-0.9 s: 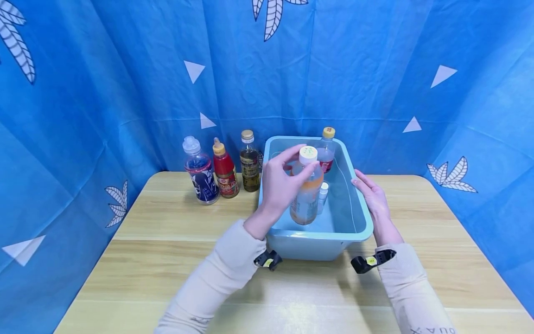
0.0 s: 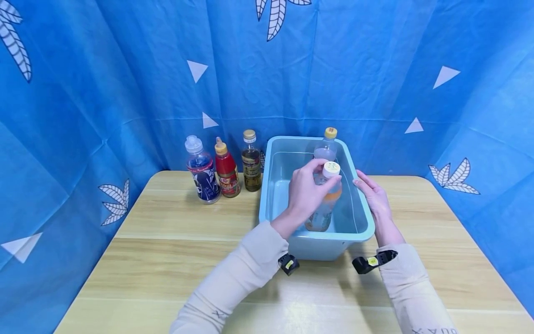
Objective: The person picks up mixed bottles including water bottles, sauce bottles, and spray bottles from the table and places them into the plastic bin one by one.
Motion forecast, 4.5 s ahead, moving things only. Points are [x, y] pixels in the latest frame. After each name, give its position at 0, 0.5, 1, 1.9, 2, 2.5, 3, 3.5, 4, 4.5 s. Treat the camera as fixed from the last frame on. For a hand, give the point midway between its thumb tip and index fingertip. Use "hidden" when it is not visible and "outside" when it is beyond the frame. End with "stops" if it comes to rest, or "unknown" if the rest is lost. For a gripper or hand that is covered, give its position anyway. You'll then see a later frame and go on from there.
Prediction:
clear bottle with orange label and white cap: [325, 200] [329, 204] [332, 207] stops
left hand: [333, 170] [336, 175] [338, 180] [340, 185] [341, 185] [341, 184] [329, 184] [315, 187] [294, 184] [269, 180]

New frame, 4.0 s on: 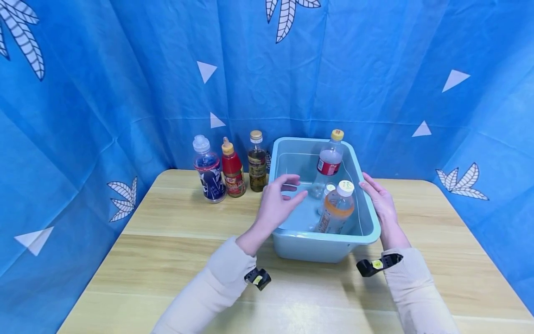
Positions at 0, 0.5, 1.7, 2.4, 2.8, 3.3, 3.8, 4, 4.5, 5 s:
left hand: [301, 185] [276, 180] [213, 165] [197, 152] [195, 146] [195, 143] stops

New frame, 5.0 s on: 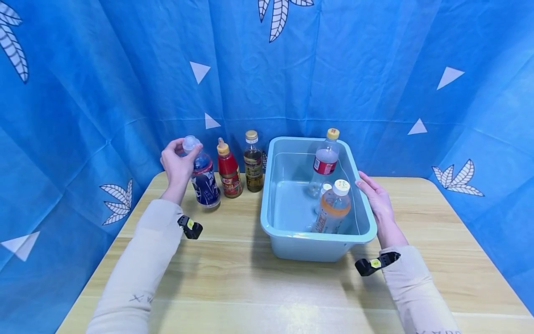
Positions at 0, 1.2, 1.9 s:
sports drink bottle with dark blue label: [203, 175] [226, 163] [250, 138]
left hand: [188, 141] [215, 121] [245, 90]

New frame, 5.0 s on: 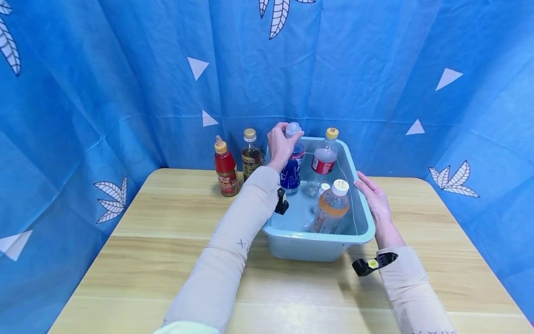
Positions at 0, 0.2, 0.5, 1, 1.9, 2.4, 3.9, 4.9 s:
left hand: [293, 129] [293, 130] [294, 131] [294, 134] [292, 132] [289, 129] [257, 133] [219, 145]

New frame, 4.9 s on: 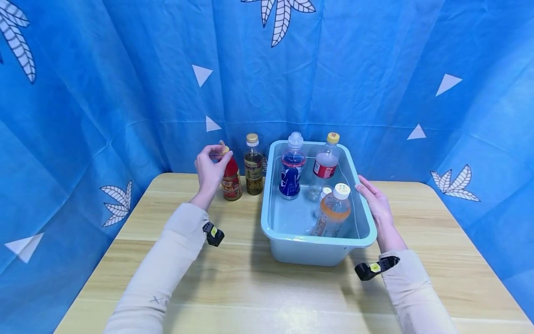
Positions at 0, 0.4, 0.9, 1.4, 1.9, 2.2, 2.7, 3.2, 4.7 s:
red sauce bottle with yellow nozzle cap: [230, 173] [230, 173] [229, 173] [230, 174] [230, 173] [229, 173] [227, 173] [229, 171] [252, 148]
left hand: [223, 149] [217, 149] [219, 148] [220, 148] [220, 148] [220, 148] [219, 145] [223, 143] [249, 108]

